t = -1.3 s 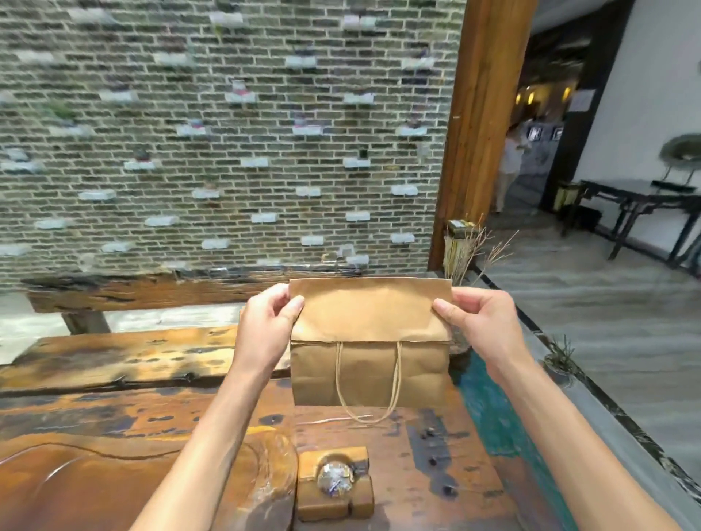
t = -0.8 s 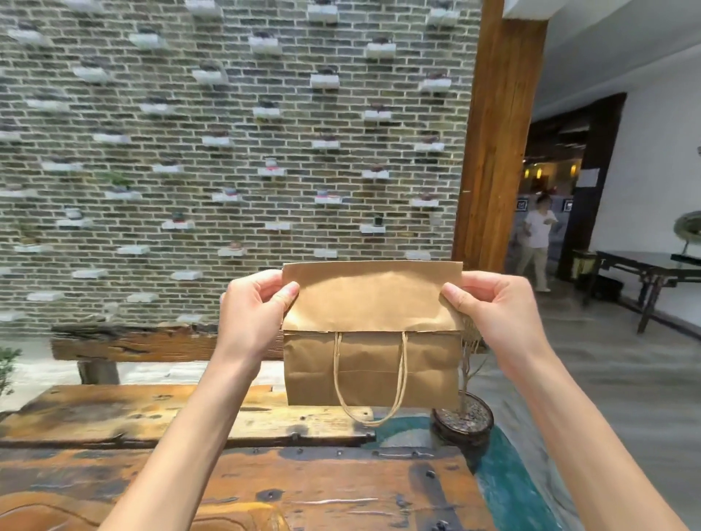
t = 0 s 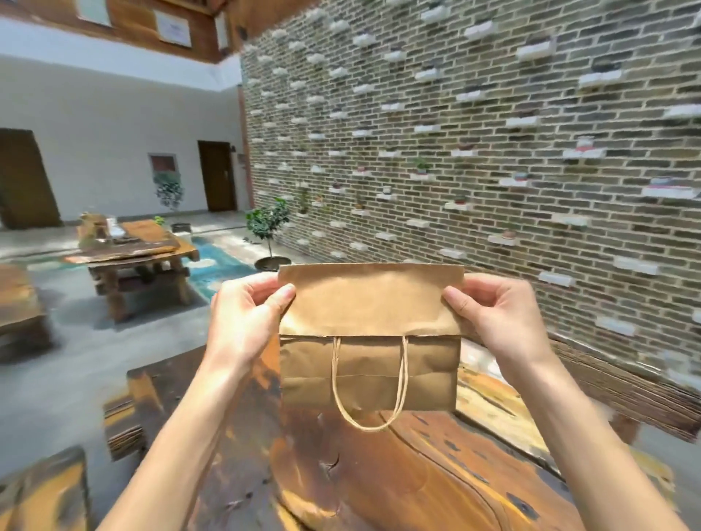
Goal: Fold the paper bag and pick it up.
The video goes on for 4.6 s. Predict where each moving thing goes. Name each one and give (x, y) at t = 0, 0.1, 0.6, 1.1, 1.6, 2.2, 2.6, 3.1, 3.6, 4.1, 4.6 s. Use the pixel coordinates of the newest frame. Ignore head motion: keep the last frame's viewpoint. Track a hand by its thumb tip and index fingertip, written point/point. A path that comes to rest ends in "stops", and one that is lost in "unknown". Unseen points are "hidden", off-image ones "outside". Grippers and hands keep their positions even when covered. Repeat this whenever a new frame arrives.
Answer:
brown paper bag: (370, 336) (308, 325) (154, 319) (138, 300) (155, 270) (208, 274) (218, 301) (229, 343) (231, 363) stops
left hand: (296, 288)/(301, 283) (230, 282)/(237, 277) (76, 291)/(80, 297) (82, 282)/(87, 271) (118, 254)/(123, 251) (198, 262)/(193, 262) (218, 295)/(206, 288) (226, 334)/(219, 326) (222, 352)/(225, 353) (231, 350)/(231, 356) (231, 353)/(232, 359)
right hand: (446, 291)/(440, 289) (371, 281)/(365, 282) (211, 274)/(209, 278) (185, 270)/(178, 267) (189, 251)/(191, 254) (236, 268)/(236, 271) (239, 303)/(230, 303) (246, 352)/(247, 349) (242, 372)/(245, 371) (233, 351)/(234, 358) (237, 362)/(237, 357)

